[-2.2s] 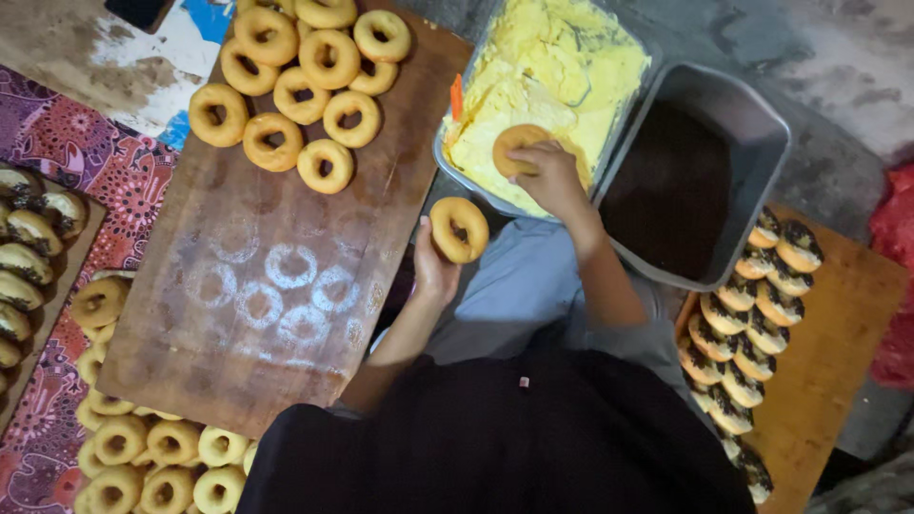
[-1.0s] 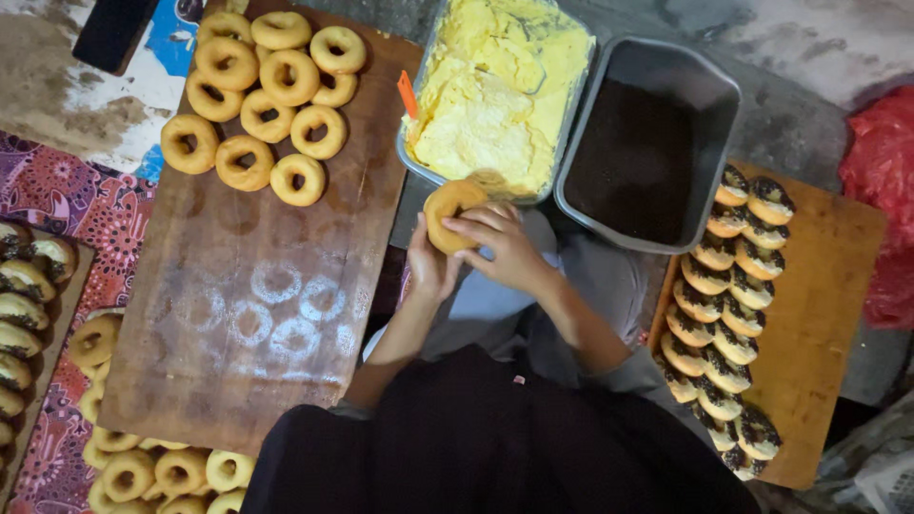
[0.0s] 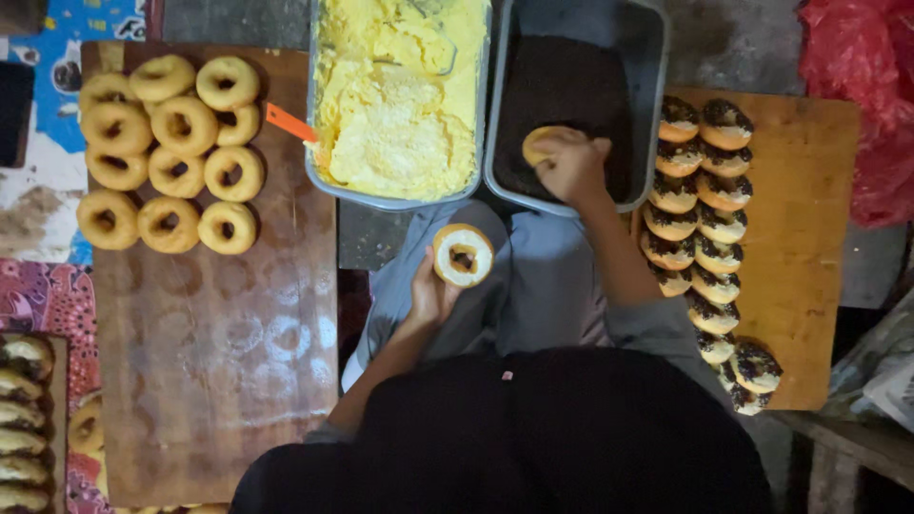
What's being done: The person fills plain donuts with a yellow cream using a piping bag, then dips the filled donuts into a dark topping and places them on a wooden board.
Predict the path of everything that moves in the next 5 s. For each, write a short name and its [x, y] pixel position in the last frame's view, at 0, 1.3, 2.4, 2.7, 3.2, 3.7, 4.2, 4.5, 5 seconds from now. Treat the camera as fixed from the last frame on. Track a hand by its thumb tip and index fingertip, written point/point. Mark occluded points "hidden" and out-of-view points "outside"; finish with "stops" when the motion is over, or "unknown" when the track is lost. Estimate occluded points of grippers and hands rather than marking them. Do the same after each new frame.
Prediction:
ring donut: [551, 147] [763, 325] stops
ring donut: [463, 256] [524, 277] [627, 194] [762, 256] [774, 274] [757, 299] stops
ring donut: [227, 228] [227, 228] [227, 228] [227, 228] [227, 228] [227, 228] [230, 205] [249, 158] [464, 260]
ring donut: [233, 174] [233, 174] [233, 174] [233, 174] [233, 174] [233, 174] [233, 174] [266, 173] [419, 265]
left hand: [424, 246]/[455, 236] [495, 261]/[526, 256] [472, 244]/[494, 237] [469, 235]/[492, 227] [480, 225]/[503, 220] [343, 229]/[359, 227] [223, 190]/[198, 199] [253, 158]/[221, 169] [394, 269]/[399, 260]
right hand: [554, 155]/[551, 138] [726, 300]/[714, 282] [663, 199]/[649, 174] [775, 282]/[779, 267] [793, 291]/[800, 286] [714, 279]/[720, 272] [701, 285]/[708, 278] [659, 277]/[664, 269] [457, 257]/[469, 235]

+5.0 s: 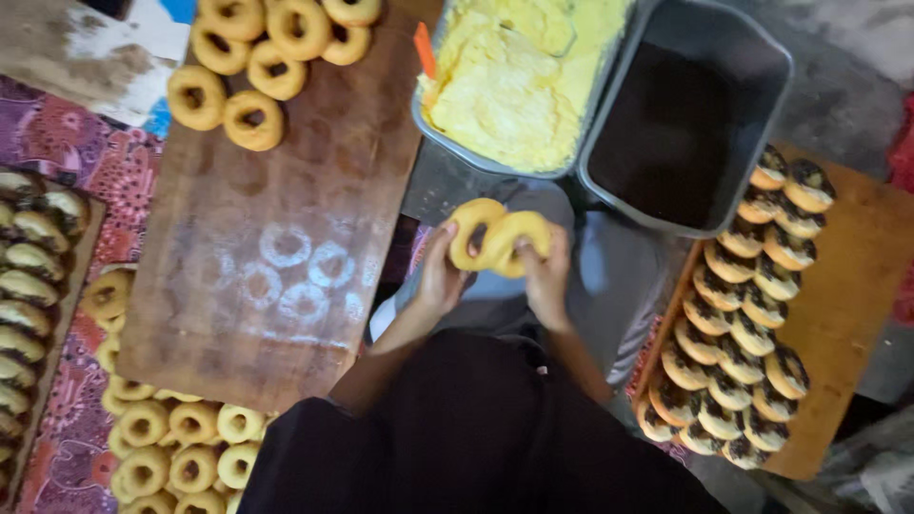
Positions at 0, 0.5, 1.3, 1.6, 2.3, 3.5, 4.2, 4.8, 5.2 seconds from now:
ring donut: [518, 241] [494, 103] [422, 189] [480, 133] [497, 216] [617, 159] [770, 312] [809, 336] [811, 329]
ring donut: [476, 233] [431, 220] [416, 207] [435, 198] [473, 206] [520, 243] [510, 232] [528, 244] [558, 277]
left hand: [452, 229]/[457, 222] [396, 200]/[428, 203] [391, 188]/[422, 175] [397, 194]/[427, 176] [460, 227]/[468, 203] [487, 228]/[520, 223] [476, 217]/[505, 212] [494, 223]/[525, 224] [533, 237]/[562, 252]
right hand: [518, 235]/[534, 217] [482, 146]/[482, 120] [443, 210]/[438, 189] [470, 158]/[464, 136] [497, 230]/[503, 197] [619, 158]/[620, 138] [763, 332]/[769, 323] [822, 345]/[830, 340] [633, 269]/[619, 248]

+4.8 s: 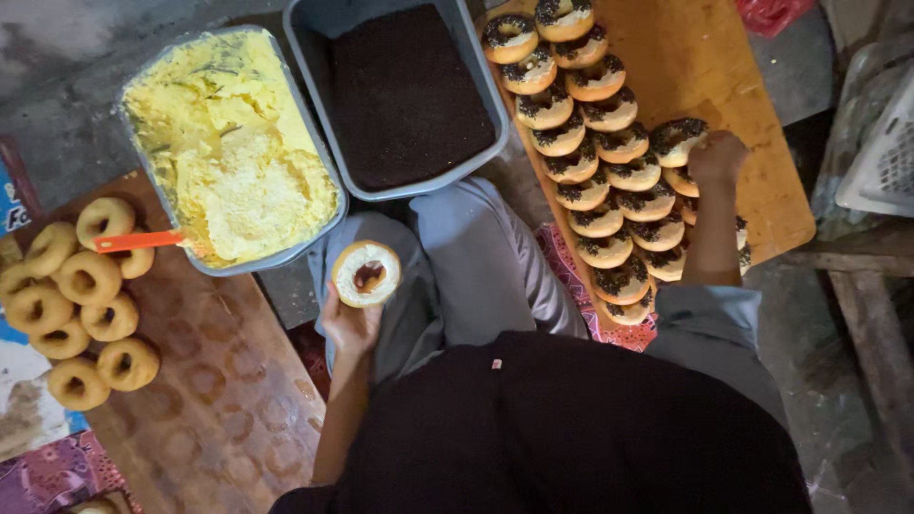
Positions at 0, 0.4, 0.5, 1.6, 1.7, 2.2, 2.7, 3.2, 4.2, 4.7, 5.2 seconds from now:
ring donut: [678, 140] [636, 130] stops
ring donut: [366, 274] [406, 282] [399, 274] [562, 140] [621, 115] [656, 109] [645, 114] hidden hidden hidden hidden
left hand: [326, 281]/[355, 259] [363, 267]/[399, 257] [356, 262]/[391, 256] [321, 271]/[348, 256] [320, 273]/[347, 256] [325, 267]/[355, 249] [307, 304]/[325, 280] outside outside outside [166, 512]/outside
right hand: [705, 134]/[710, 123] [467, 222]/[448, 212] [434, 229]/[414, 221] [608, 146]/[590, 127] [657, 130]/[652, 109] [679, 113]/[683, 100] [607, 134]/[607, 123] [400, 270]/[392, 256] [385, 265]/[374, 251] [381, 269]/[369, 254] [367, 269]/[358, 253]

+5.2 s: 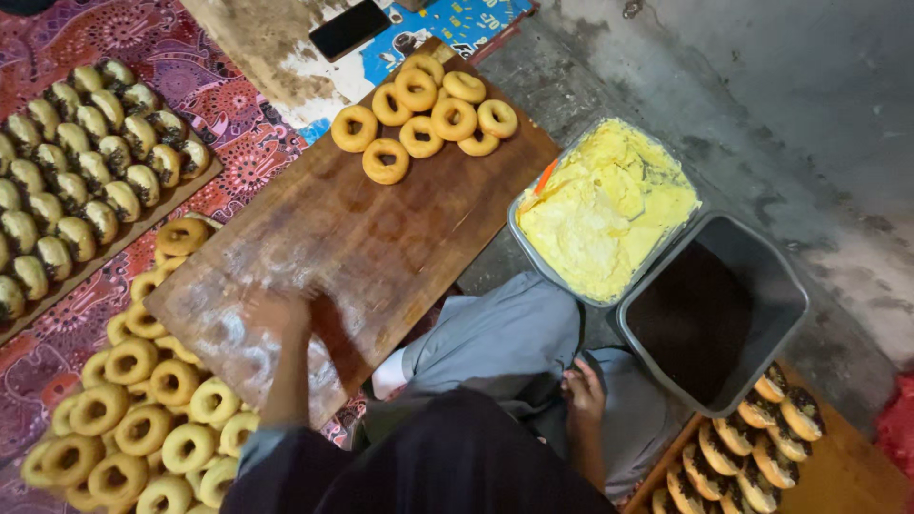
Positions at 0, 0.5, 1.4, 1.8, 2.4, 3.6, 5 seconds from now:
ring donut: [386, 160] [374, 163] [420, 279] stops
ring donut: [354, 128] [339, 129] [399, 239] stops
ring donut: [453, 119] [453, 119] [438, 136] [439, 199] hidden [590, 230] [571, 288]
ring donut: [416, 89] [416, 89] [408, 97] [431, 135] [445, 201] [515, 260] [536, 292]
left hand: [287, 280]/[248, 285] [375, 160]/[361, 136] [433, 138]/[429, 111] [439, 177]/[431, 148] [447, 205]/[418, 182] [499, 238]/[522, 244] [517, 274]/[543, 276]
right hand: [571, 372]/[574, 357] [558, 360]/[561, 348] [553, 360]/[552, 351] [549, 361]/[548, 353] [548, 356]/[547, 346] [576, 244]/[582, 224] [573, 304]/[587, 284]

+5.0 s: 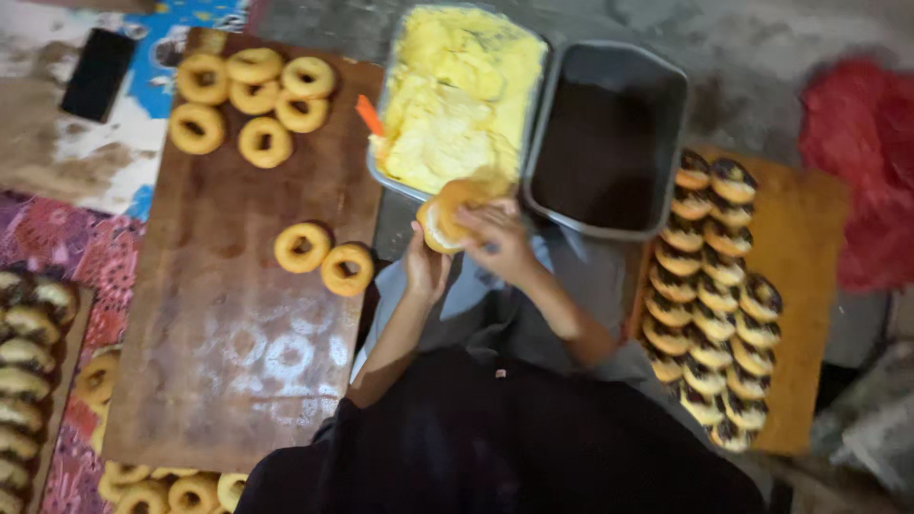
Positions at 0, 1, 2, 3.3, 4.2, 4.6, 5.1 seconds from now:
ring donut: [464, 208] [577, 153] [784, 263] [778, 257] [778, 257] [779, 257] [766, 266]
ring donut: [440, 228] [473, 250] [536, 264] [652, 208] [767, 234] stops
left hand: [412, 224]/[438, 209] [449, 231]/[477, 227] [535, 239]/[561, 249] [387, 222]/[400, 219] [306, 291]/[311, 292] [318, 288]/[324, 290] [333, 277]/[338, 285]
right hand: [470, 227]/[468, 202] [586, 167]/[582, 146] [823, 266]/[839, 262] [693, 206]/[685, 197] [786, 241]/[815, 237] [754, 266]/[812, 253] [753, 222]/[796, 213]

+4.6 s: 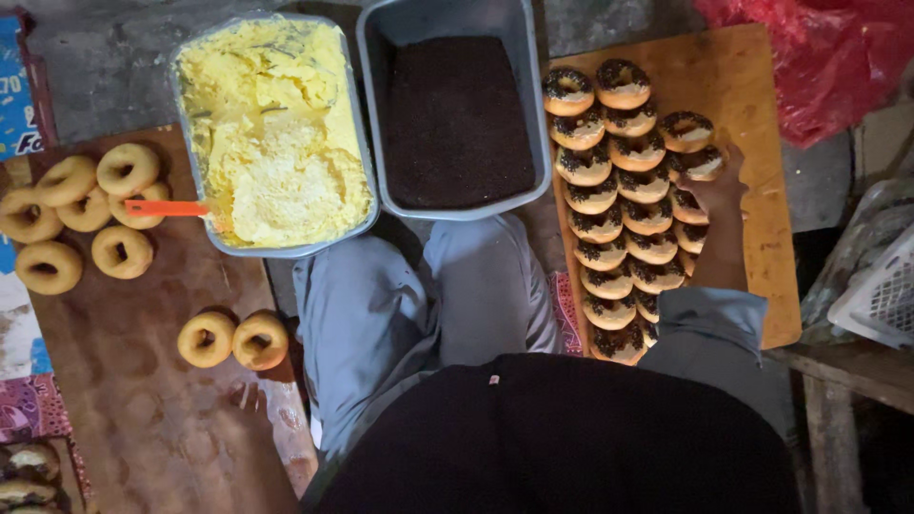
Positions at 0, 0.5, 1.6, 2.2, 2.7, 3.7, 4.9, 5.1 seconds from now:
ring donut: [260, 341] [260, 341] [364, 229] [337, 187] [318, 215] [335, 242] [469, 100] [456, 117]
ring donut: [207, 338] [207, 338] [266, 298] [293, 287] [285, 281] [265, 290] [342, 292] [342, 288]
ring donut: [697, 164] [689, 182] stops
left hand: [221, 385]/[230, 380] [236, 361]/[250, 362] [231, 326]/[220, 326] [224, 320]/[241, 295] [213, 322]/[234, 294] [204, 360]/[210, 317] [273, 319]/[299, 288] [282, 315]/[307, 286]
right hand: [675, 181]/[734, 145] [651, 144]/[694, 121] [270, 322]/[270, 289] [248, 282]/[226, 266] [246, 300]/[223, 284] [254, 332]/[253, 297] [426, 143]/[426, 108] [422, 154]/[416, 133]

